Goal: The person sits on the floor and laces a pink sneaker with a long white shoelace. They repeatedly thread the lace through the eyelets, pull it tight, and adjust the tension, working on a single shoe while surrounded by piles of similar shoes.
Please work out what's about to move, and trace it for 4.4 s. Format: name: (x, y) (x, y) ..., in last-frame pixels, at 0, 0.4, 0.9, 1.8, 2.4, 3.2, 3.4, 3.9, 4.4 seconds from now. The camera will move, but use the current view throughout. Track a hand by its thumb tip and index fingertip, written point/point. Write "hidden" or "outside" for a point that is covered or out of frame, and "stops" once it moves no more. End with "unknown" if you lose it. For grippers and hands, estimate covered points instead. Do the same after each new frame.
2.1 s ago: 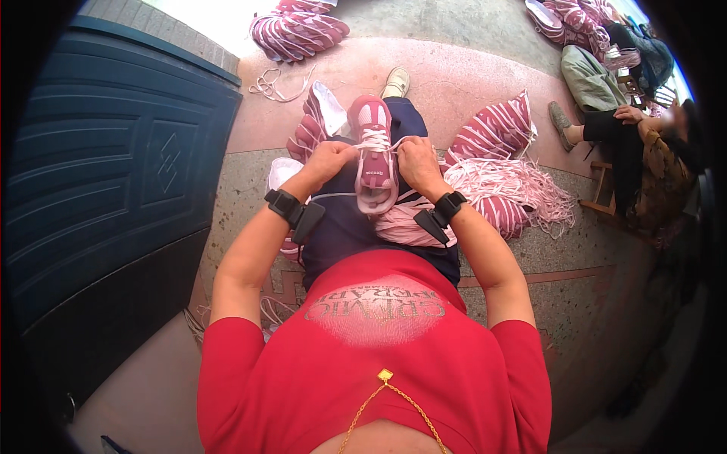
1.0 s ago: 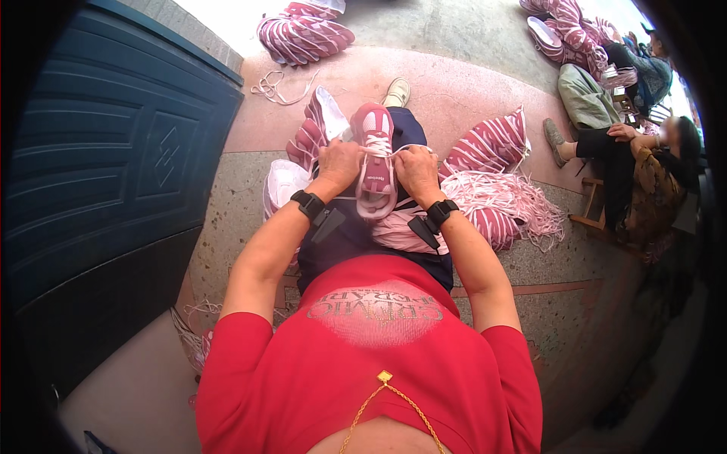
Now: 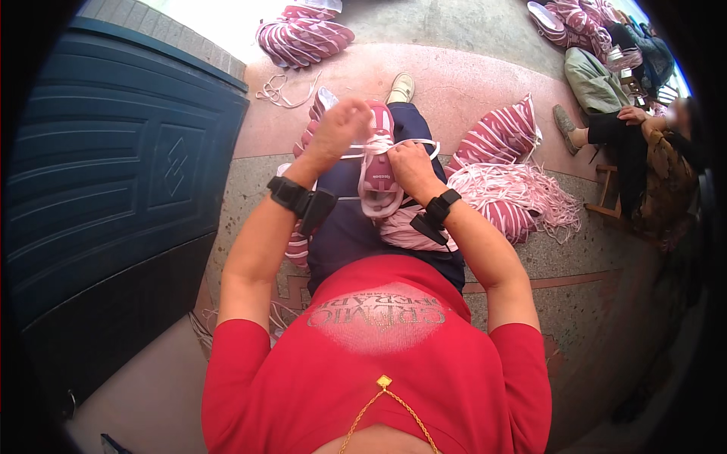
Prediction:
long white shoelace: (379, 145) (383, 145) (384, 147) (387, 144) (379, 147) (382, 145) (370, 147) (365, 152) (363, 155)
left hand: (370, 114)/(374, 117) (369, 155)/(365, 154) (369, 155)/(363, 155) (385, 164)/(387, 156) (377, 182)/(379, 172) (364, 156)/(374, 145) (273, 135)/(273, 133) (185, 165)/(183, 163) (125, 188)/(127, 185)
right hand: (395, 161)/(393, 159) (418, 115)/(416, 116) (404, 137)/(415, 131) (400, 143)/(400, 152) (393, 160)/(393, 160) (402, 142)/(395, 129) (404, 139)/(399, 135) (410, 150)/(405, 148) (405, 144)/(404, 137)

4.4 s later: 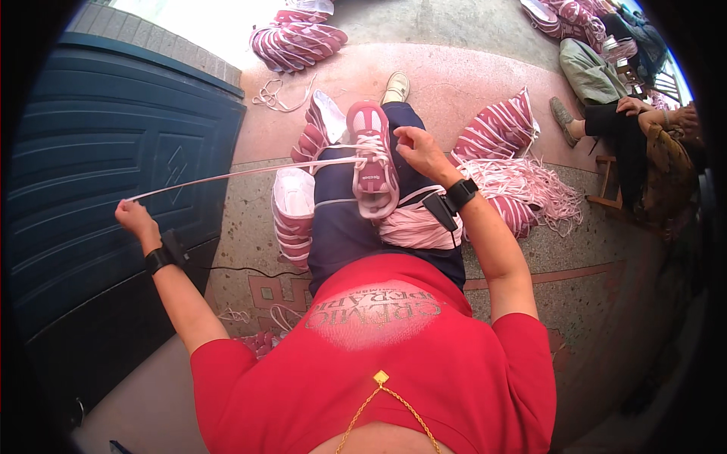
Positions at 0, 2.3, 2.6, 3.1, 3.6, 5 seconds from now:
long white shoelace: (358, 157) (369, 149) (367, 149) (371, 149) stops
left hand: (125, 201)/(127, 198) (352, 160)/(347, 160) (333, 158)/(330, 159) (336, 129)/(332, 137) (350, 141)/(345, 144) (281, 151)/(285, 151)
right hand: (397, 144)/(397, 136) (379, 142)/(377, 138) (393, 140)/(393, 133) (392, 167)/(395, 164) (395, 178)/(397, 180) (437, 181)/(432, 180)

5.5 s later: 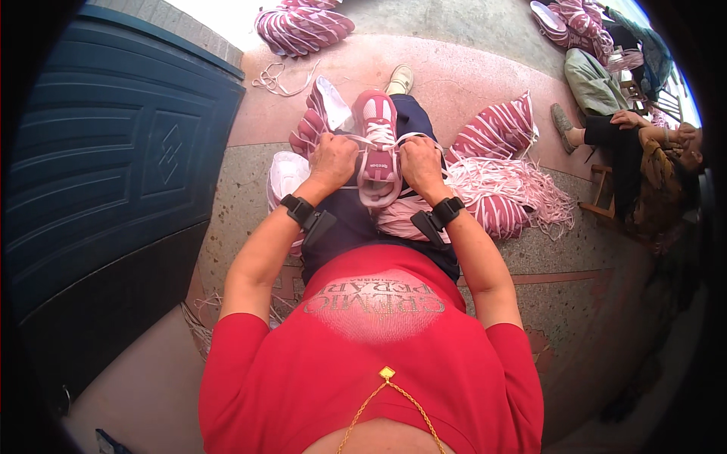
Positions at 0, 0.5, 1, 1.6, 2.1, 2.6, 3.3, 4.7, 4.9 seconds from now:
long white shoelace: (379, 137) (380, 136) (381, 135) (396, 144) (391, 133) (403, 144) (381, 138) stops
left hand: (355, 152)/(352, 151) (357, 148)/(354, 148) (364, 150)/(359, 148) (399, 126)/(398, 108) (404, 115)/(403, 107) (365, 133)/(373, 118) (368, 146)/(359, 141) (351, 130)/(348, 145) (354, 126)/(355, 143)
right hand: (402, 151)/(403, 151) (398, 150)/(403, 151) (395, 156)/(403, 155) (398, 159)/(397, 151) (398, 154)/(394, 150) (616, 113)/(607, 120) (395, 136)/(395, 133) (391, 150)/(391, 144) (374, 160)/(376, 157)

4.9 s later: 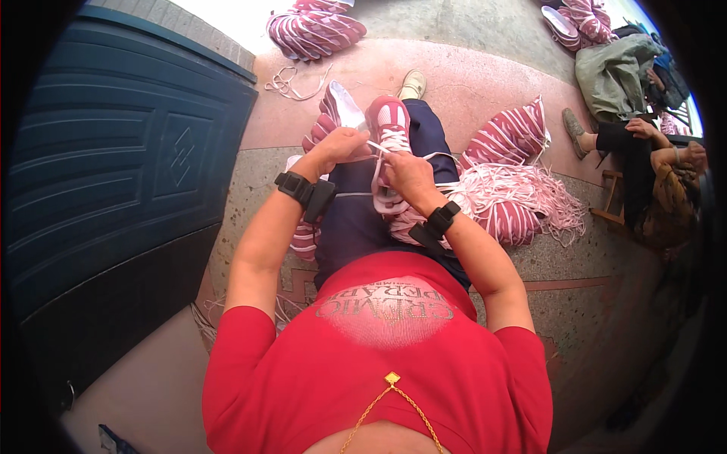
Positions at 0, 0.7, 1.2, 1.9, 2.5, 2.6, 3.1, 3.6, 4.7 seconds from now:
left hand: (367, 132)/(369, 149) (360, 124)/(359, 144) (338, 96)/(354, 101) (380, 156)/(376, 150) (333, 171)/(330, 167) (337, 167)/(342, 163) (221, 94)/(227, 99) (370, 160)/(365, 156) (377, 172)/(367, 168)
right hand: (387, 167)/(389, 164) (438, 110)/(444, 134) (619, 51)/(602, 49) (423, 162)/(423, 166) (410, 164)/(414, 161) (410, 164)/(418, 163) (417, 167)/(417, 160) (416, 168)/(415, 163) (571, 117)/(566, 108)

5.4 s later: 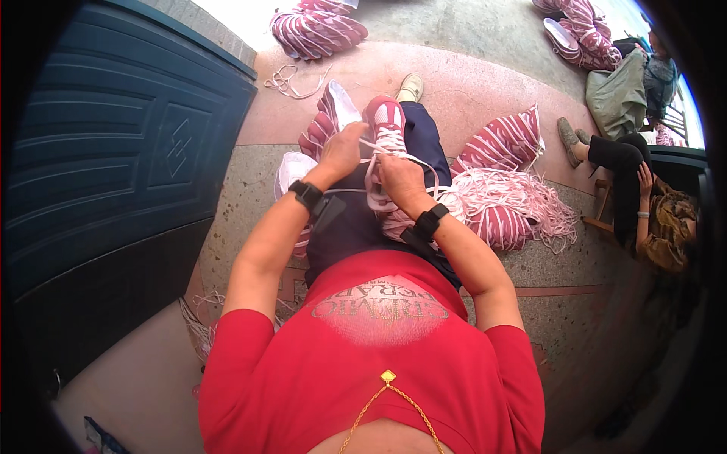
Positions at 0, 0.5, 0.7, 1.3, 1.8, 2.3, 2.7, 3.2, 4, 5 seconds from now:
long white shoelace: (390, 143) (387, 146) (399, 145) (400, 164) (401, 143) (398, 151) (399, 173) (406, 150) (390, 149) (389, 150)
left hand: (359, 139)/(364, 131) (351, 139)/(350, 139) (383, 142)/(378, 141) (415, 149)/(417, 138) (383, 148)/(377, 146) (380, 154)/(376, 149) (393, 153)/(392, 152) (382, 144)/(387, 139) (312, 123)/(318, 125) (365, 165)/(361, 167)
right hand: (381, 169)/(384, 166) (417, 138)/(418, 152) (570, 115)/(555, 123) (450, 97)/(454, 124) (491, 67)/(493, 101) (466, 88)/(468, 118) (424, 101)/(423, 119) (560, 96)/(546, 114) (438, 164)/(435, 169) (413, 165)/(415, 170)

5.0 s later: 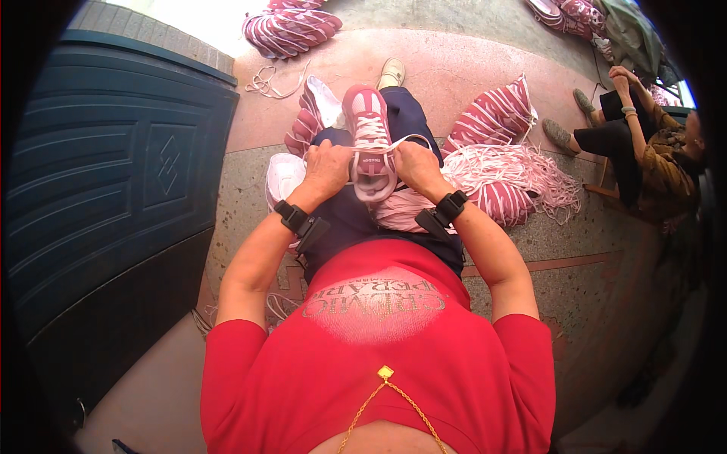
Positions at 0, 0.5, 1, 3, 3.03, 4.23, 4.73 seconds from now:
pink sneaker upper: hidden hidden hidden (296, 119) (303, 118) (368, 137) (367, 135)
left hand: (349, 157)/(346, 159) (358, 164)/(349, 159) (358, 161)/(358, 159) (315, 123)/(324, 96) (319, 124)/(326, 97) (353, 170)/(343, 172) (371, 163)/(369, 176)
right hand: (398, 150)/(402, 155) (396, 150)/(399, 154) (388, 157)/(394, 155) (318, 176)/(320, 165) (311, 174)/(313, 167) (387, 166)/(396, 160) (374, 178)/(379, 179)

